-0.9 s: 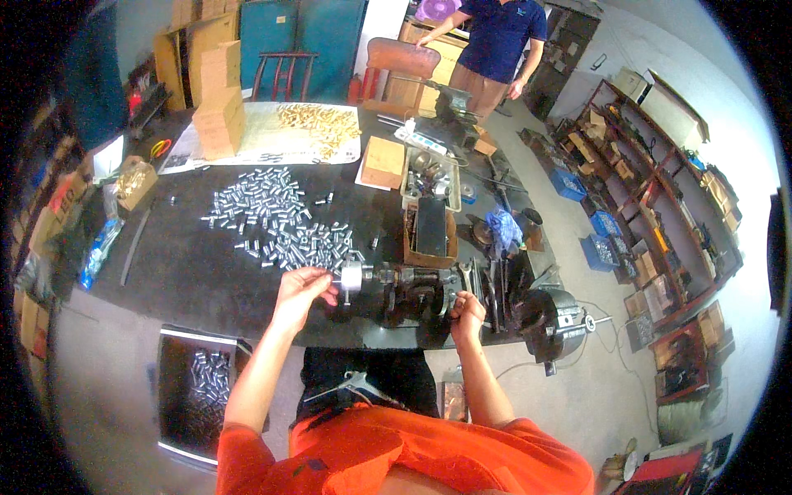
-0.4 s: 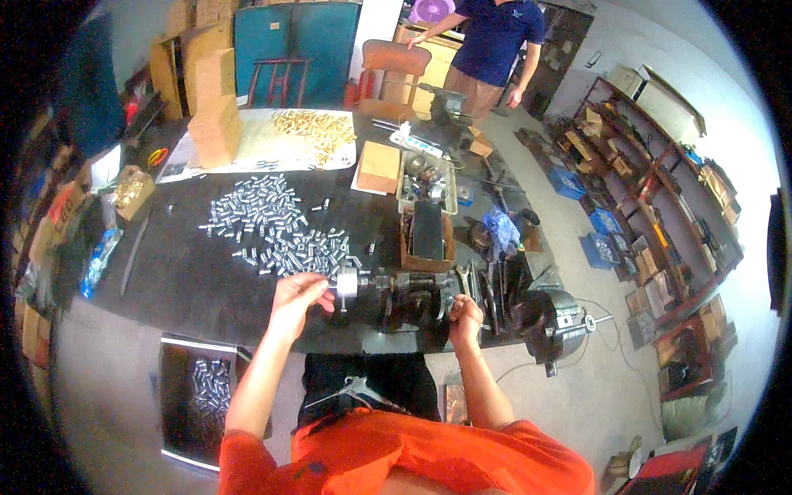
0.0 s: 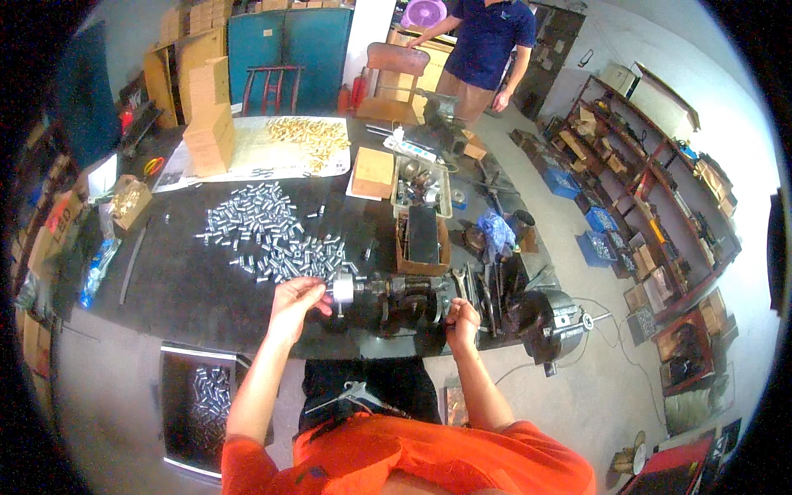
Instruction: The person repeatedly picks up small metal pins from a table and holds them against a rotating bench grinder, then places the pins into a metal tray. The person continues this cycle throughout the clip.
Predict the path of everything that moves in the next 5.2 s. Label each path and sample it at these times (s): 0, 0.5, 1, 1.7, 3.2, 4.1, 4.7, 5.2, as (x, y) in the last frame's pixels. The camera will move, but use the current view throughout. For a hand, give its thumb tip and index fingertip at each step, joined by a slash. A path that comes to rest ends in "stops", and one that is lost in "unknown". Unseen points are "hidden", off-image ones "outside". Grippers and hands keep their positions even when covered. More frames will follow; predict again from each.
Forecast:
left hand: (321, 287)/(325, 285) (321, 288)/(325, 285) (323, 292)/(326, 284) (321, 291)/(324, 285) (320, 278)/(323, 305) (330, 282)/(327, 288) (328, 281)/(326, 289) (335, 276)/(332, 292)
right hand: (461, 301)/(455, 300) (460, 301)/(456, 301) (461, 303)/(456, 303) (459, 302)/(453, 300) (477, 298)/(468, 301) (480, 247)/(468, 251) (478, 249)/(469, 251) (452, 271)/(445, 271)

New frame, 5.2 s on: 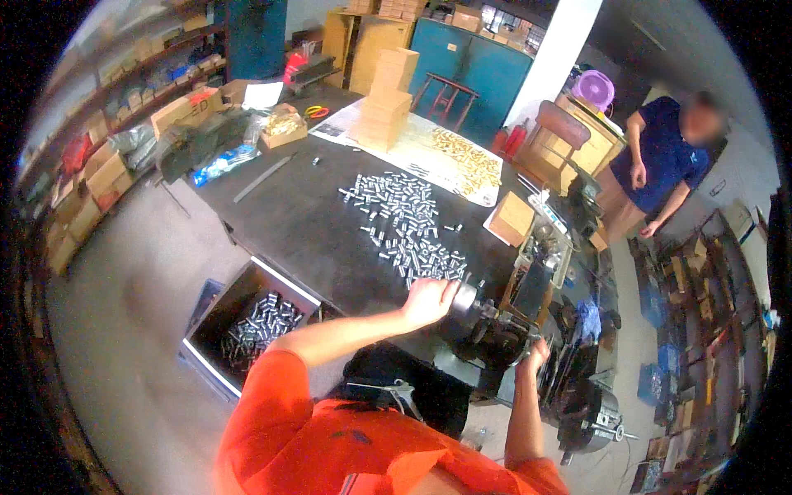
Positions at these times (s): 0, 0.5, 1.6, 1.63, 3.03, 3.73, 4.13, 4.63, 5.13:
hand-cranked spindle with silver cylindrical head: (500, 321) (476, 325) (487, 314) (488, 313) (484, 314) (485, 324) (496, 318) stops
left hand: (456, 285)/(444, 297) (436, 285)/(431, 292) (441, 272)/(436, 285) (438, 271)/(434, 283) (431, 272)/(426, 286) (444, 282)/(431, 299) (446, 279)/(434, 299) (450, 279)/(440, 296) (448, 281)/(441, 296)
right hand: (538, 335)/(533, 333) (523, 349)/(520, 348) (533, 345)/(527, 342) (530, 349)/(524, 346) (530, 363)/(522, 359) (538, 361)/(530, 361) (573, 337)/(563, 335) (509, 391)/(524, 378) (550, 342)/(548, 332)

